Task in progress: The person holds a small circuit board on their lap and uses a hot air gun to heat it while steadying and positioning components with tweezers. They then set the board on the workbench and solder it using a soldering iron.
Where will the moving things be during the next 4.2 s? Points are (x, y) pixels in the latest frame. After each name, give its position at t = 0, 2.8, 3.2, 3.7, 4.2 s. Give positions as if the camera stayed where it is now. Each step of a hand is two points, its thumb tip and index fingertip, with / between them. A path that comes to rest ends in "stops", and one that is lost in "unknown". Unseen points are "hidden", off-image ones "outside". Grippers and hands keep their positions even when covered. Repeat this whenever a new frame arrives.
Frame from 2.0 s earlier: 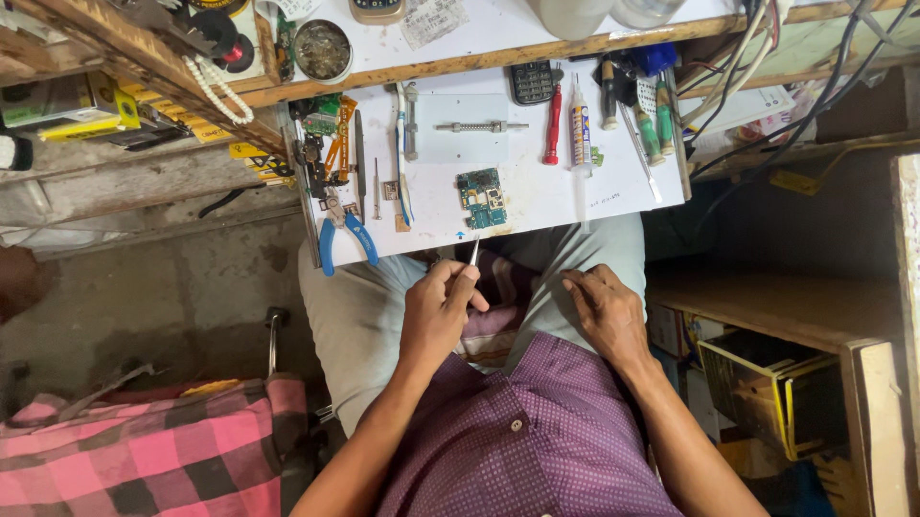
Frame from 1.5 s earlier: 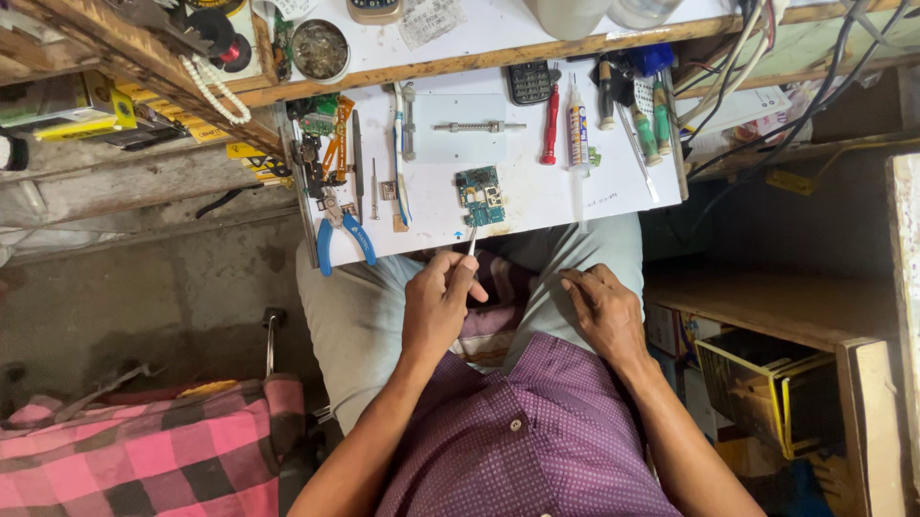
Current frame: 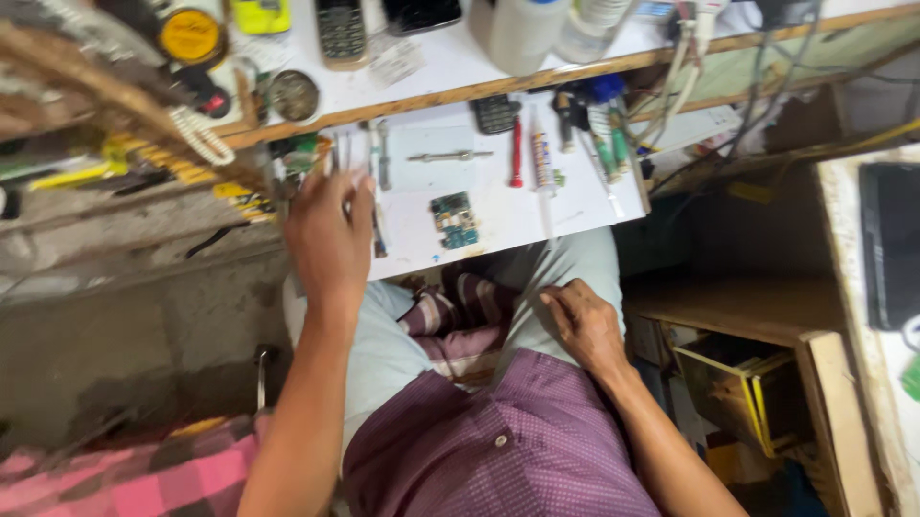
silver metal tweezers: (342, 161) (348, 180) stops
left hand: (376, 186)/(362, 183) (493, 307)/(480, 312) (452, 319)/(444, 322) (412, 203)/(411, 138) (425, 197)/(417, 99)
right hand: (539, 292)/(541, 285) (866, 33)/outside (561, 218)/(564, 207) (504, 194)/(492, 174) (518, 164)/(509, 143)

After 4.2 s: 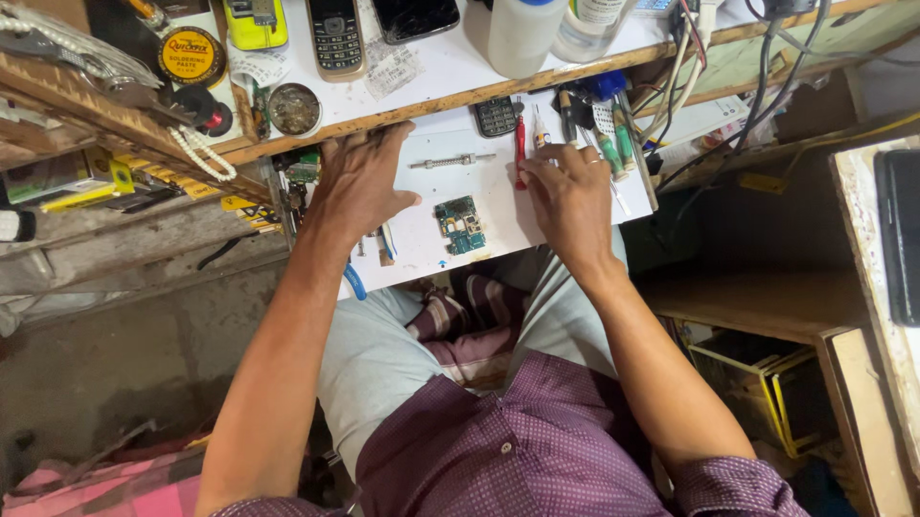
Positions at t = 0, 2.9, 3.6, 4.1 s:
yellow soldering iron: hidden hidden (777, 224) (654, 246)
left hand: (429, 203)/(416, 106) (306, 299)/(284, 299) (382, 403)/(371, 392) (680, 500)/(667, 503)
right hand: (520, 167)/(511, 146) outside (813, 246)/(821, 238) (703, 273)/(700, 253)

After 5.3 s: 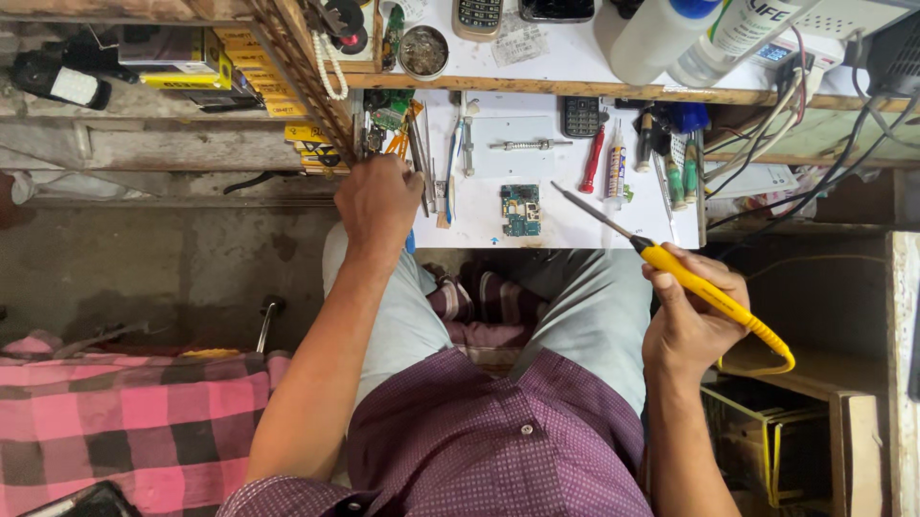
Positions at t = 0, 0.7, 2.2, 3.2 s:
yellow soldering iron: (664, 261) (636, 248) (662, 264) (644, 285)
flat dark metal blade: (417, 159) (417, 159) (384, 157) (538, 220)
left hand: (426, 167)/(410, 170) (427, 162)/(407, 168) (380, 162)/(370, 171) (526, 225)/(514, 226)
right hand: (660, 269)/(694, 263) (632, 251)/(664, 245) (679, 267)/(693, 259) (633, 282)/(646, 274)

